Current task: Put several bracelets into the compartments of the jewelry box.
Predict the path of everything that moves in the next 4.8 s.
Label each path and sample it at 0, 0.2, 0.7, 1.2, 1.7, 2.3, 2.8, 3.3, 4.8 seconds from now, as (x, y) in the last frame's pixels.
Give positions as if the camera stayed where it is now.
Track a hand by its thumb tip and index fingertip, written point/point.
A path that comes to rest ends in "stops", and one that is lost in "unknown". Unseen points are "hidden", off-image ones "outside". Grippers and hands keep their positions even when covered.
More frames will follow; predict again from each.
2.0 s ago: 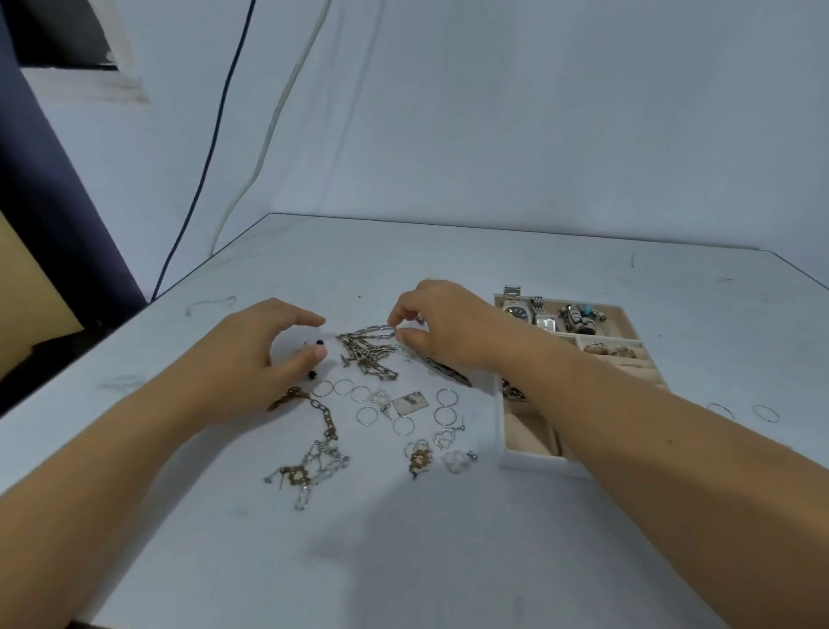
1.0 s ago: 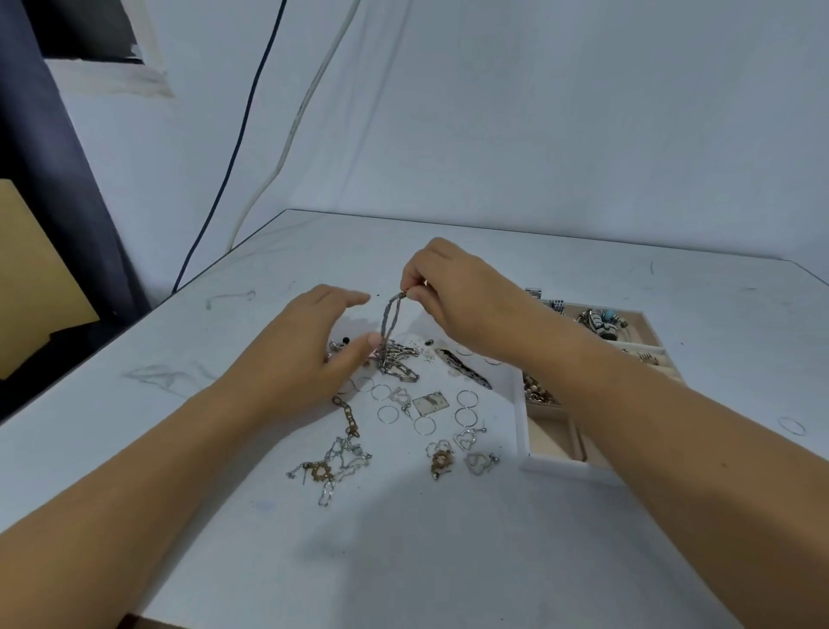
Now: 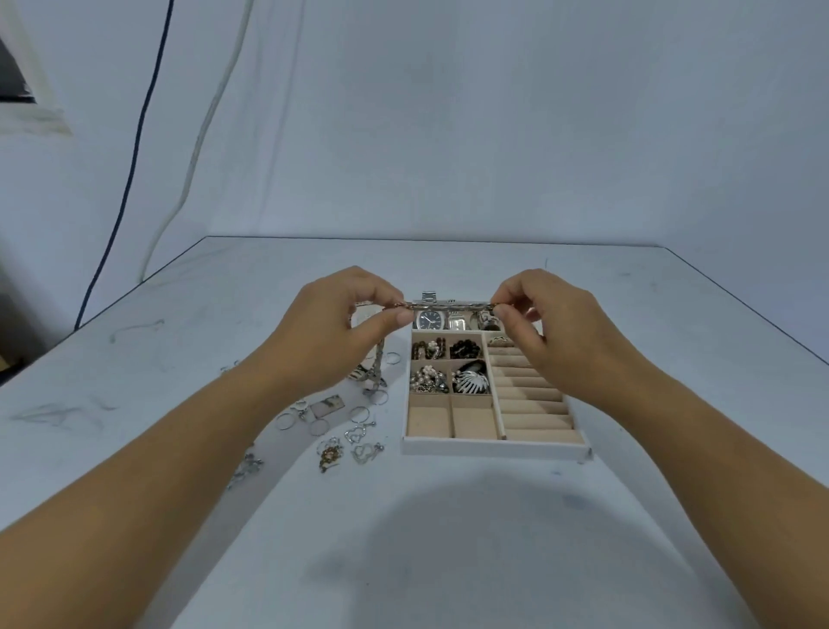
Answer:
chunky silver link chain: (440, 306) (467, 306) (478, 322) (519, 306) (477, 315) (465, 310) (473, 296) (477, 269) (496, 300)
left hand: (412, 309)/(410, 312) (437, 304)/(433, 311) (457, 308)/(451, 310) (525, 301)/(529, 299) (456, 297)/(448, 293) (437, 291)/(430, 292) (428, 277)/(427, 273) (432, 251)/(433, 249) (448, 322)/(456, 318)
right hand: (499, 305)/(492, 307) (529, 316)/(522, 315) (537, 331)/(530, 331) (455, 366)/(466, 318) (494, 333)/(494, 339) (510, 334)/(497, 335) (526, 319)/(517, 327) (522, 259)/(516, 275) (512, 274)/(508, 291)

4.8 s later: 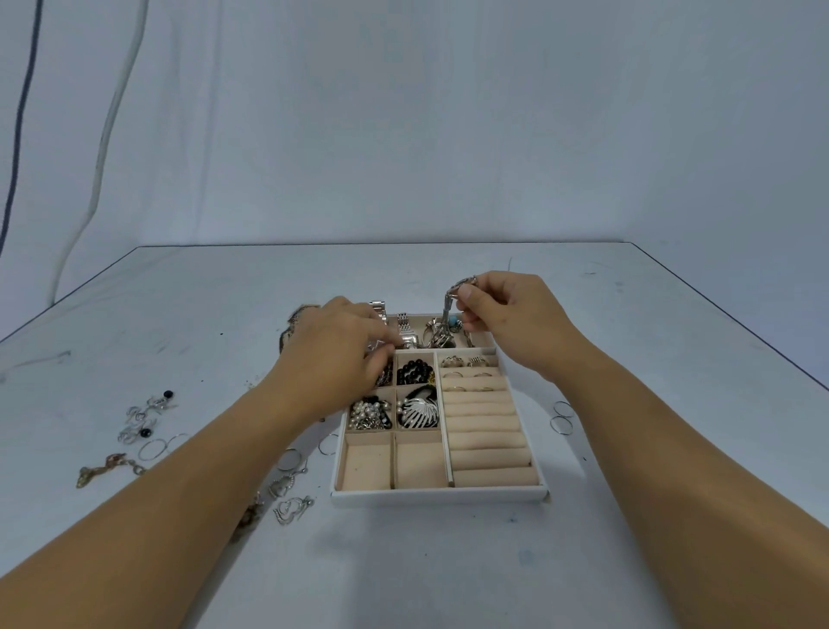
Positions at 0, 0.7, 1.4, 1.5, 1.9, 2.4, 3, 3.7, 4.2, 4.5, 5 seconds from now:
chunky silver link chain: (447, 315) (447, 335) stops
gold link bracelet: (109, 467) (109, 467) (109, 467) (109, 467) (109, 467) (123, 505) (128, 454) outside (38, 510) (51, 501) (172, 415)
thin silver bracelet: (146, 531) (146, 531) (146, 531) (146, 531) (146, 531) (146, 531) (146, 531) (146, 531) (141, 532) (165, 506) (262, 405)
gold flower earring: hidden hidden (89, 570) (89, 570) (89, 570) (89, 570) (89, 570) (89, 570) (89, 570) (99, 561) (219, 504)
left hand: (394, 342)/(405, 336) (392, 341)/(387, 351) (292, 371)/(295, 345) (250, 396)/(258, 368) (111, 478)/(148, 453) (133, 481)/(156, 467) (141, 412)/(151, 415) outside/(6, 460) (38, 487)/(53, 474) (46, 476)/(60, 463) (139, 365)/(148, 353)
right hand: (462, 286)/(460, 305) (466, 326)/(463, 322) (364, 380)/(360, 367) (335, 406)/(331, 385) (300, 453)/(306, 427) (305, 453)/(308, 438) (299, 455)/(303, 438) (138, 541)/(137, 501) (120, 534)/(140, 517) (148, 503)/(168, 496) (241, 374)/(250, 376)

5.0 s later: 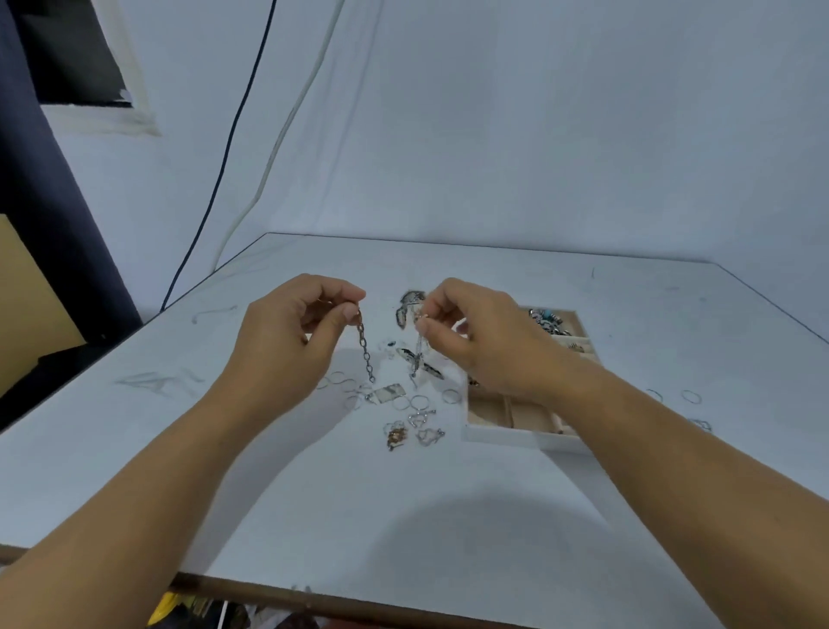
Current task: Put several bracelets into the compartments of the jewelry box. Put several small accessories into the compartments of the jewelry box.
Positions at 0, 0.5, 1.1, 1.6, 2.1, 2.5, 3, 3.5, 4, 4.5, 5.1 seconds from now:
gold link bracelet: (364, 345) (426, 326) (492, 315) (486, 340) (478, 347) stops
thin silver bracelet: (418, 350) (474, 310) (551, 305) (551, 310) (546, 301) (516, 303) (481, 372) hidden hidden hidden hidden
gold flower earring: (377, 422) (445, 402) (445, 402) (445, 402) (445, 402) (445, 402) (445, 402) (445, 402) (439, 398) (433, 398) (444, 356)
left hand: (348, 306)/(362, 296) (422, 292)/(437, 281) (493, 273)/(506, 262) (493, 321)/(505, 311) (463, 349)/(464, 339) (452, 389)/(453, 365) (449, 389)/(451, 366) (423, 355)/(429, 353) (374, 409)/(383, 376) (374, 414)/(384, 380) (398, 422)/(406, 408)
right hand: (416, 321)/(422, 323) (476, 306)/(477, 304) (551, 293)/(550, 288) (552, 305)/(552, 300) (544, 298)/(547, 292) (519, 299)/(518, 292) (480, 367)/(486, 367) (460, 367)/(458, 363) (435, 397)/(435, 389) (429, 397)/(433, 397) (432, 343)/(422, 338)

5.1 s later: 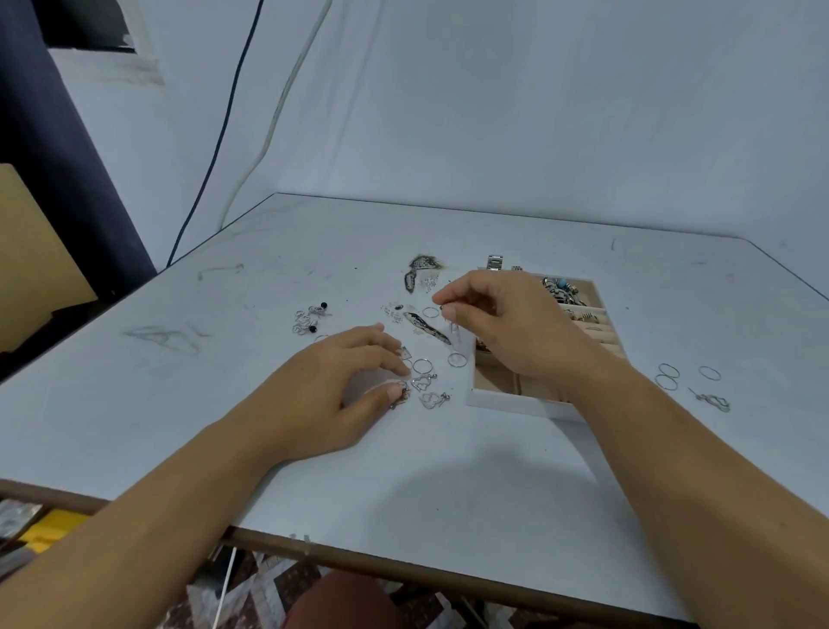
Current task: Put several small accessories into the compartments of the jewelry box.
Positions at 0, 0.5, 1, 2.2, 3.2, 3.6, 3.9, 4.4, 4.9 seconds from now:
gold flower earring: (452, 319) (451, 331) (472, 299) (573, 311) (542, 384) stops
gold flower earring: (399, 396) (400, 391) (419, 351) (526, 390) stops
left hand: (402, 384)/(411, 371) (400, 391)/(399, 388) (419, 340)/(418, 343) (532, 354)/(542, 348) (468, 382)/(475, 346) (441, 353)/(448, 328) (366, 375)/(378, 345) (364, 389)/(373, 357) (363, 389)/(373, 357)
right hand: (440, 306)/(430, 300) (443, 321)/(432, 316) (470, 295)/(457, 290) (569, 310)/(560, 301) (531, 374)/(536, 374) (516, 356)/(525, 354) (452, 373)/(447, 369) (411, 380)/(411, 372) (416, 370)/(408, 373)

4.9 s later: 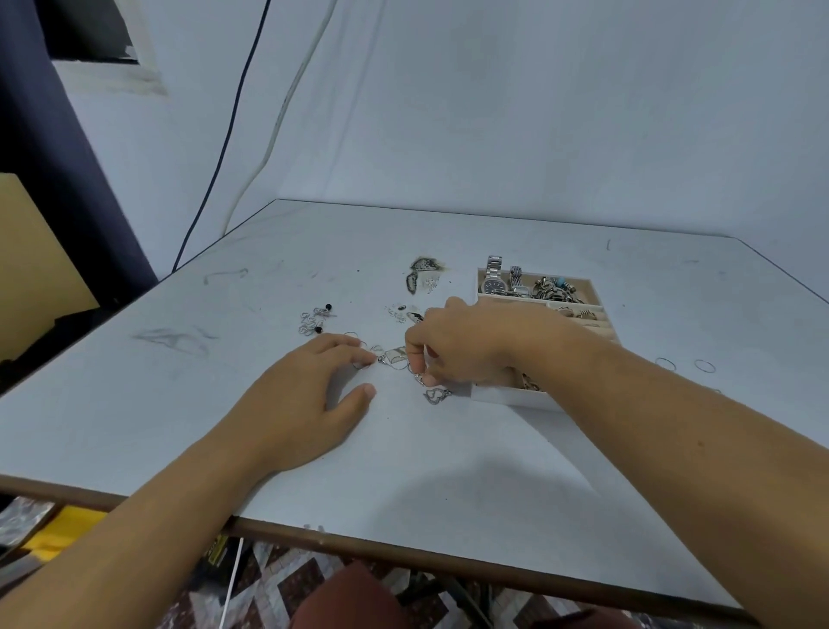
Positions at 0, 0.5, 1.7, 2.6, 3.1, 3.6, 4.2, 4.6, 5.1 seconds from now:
silver heart earring: (420, 376) (415, 370) (405, 369) (463, 356) (476, 353) (509, 335) (562, 308) (561, 308) (546, 352)
silver heart earring: (438, 394) (438, 394) (438, 394) (438, 394) (448, 390) (448, 381) (548, 363) (553, 375) (549, 377)
left hand: (371, 385)/(379, 355) (372, 386)/(379, 355) (371, 385)/(378, 354) (393, 385)/(399, 357) (459, 393)/(456, 382) (457, 382)/(446, 373) (547, 348)/(555, 348) (554, 358)/(562, 360) (528, 381)/(522, 320)
right hand: (421, 367)/(414, 370) (412, 372)/(408, 354) (392, 371)/(428, 374) (473, 351)/(470, 342) (480, 346)/(480, 341) (509, 327)/(509, 323) (566, 299)/(565, 297) (564, 300)/(564, 298) (549, 338)/(544, 335)

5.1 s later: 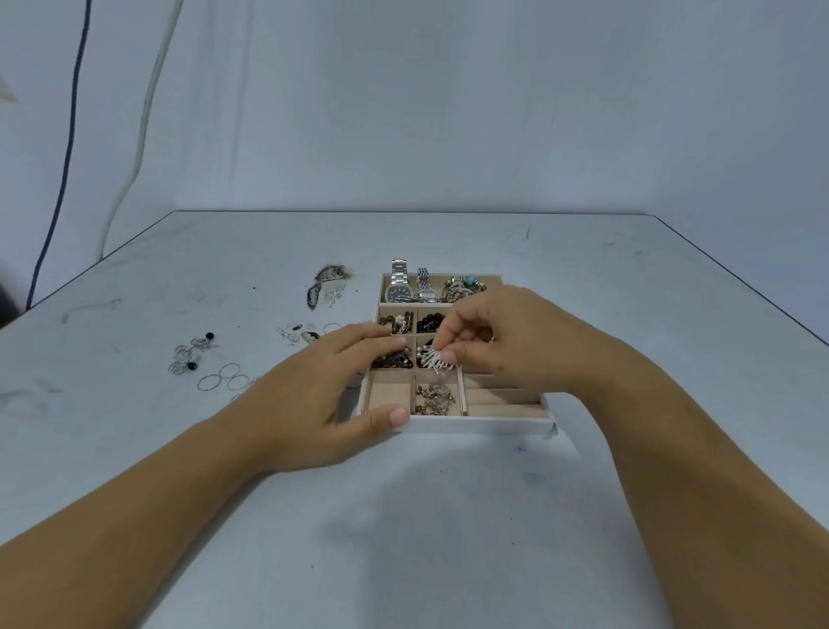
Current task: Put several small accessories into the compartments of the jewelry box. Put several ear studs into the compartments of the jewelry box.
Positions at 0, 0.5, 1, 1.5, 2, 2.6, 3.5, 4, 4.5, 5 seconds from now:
silver heart earring: (440, 367) (428, 398) hidden hidden hidden hidden hidden (436, 395) stops
black bead earring: (184, 364) (184, 364) (184, 364) (184, 364) (187, 368) (153, 365) (168, 365) (336, 337) (407, 327) (426, 396)
black bead earring: (205, 340) (205, 340) (205, 340) (205, 340) (205, 340) (205, 340) (253, 339) (419, 323) (451, 334) (465, 335)
left hand: (409, 409)/(411, 334) (408, 409)/(410, 330) (269, 331)/(276, 310) (170, 374)/(180, 341) (177, 373)/(191, 362) (134, 351)/(144, 356) (161, 346)/(169, 347) (333, 312)/(342, 315) (407, 306)/(417, 305) (429, 384)/(437, 381)
right hand: (438, 353)/(433, 350) (425, 395)/(425, 384) (341, 399)/(339, 363) (248, 402)/(264, 365) (243, 404)/(254, 362) (222, 354)/(222, 336) (247, 314)/(243, 323) (422, 308)/(412, 312) (457, 317)/(449, 318) (467, 318)/(461, 318)

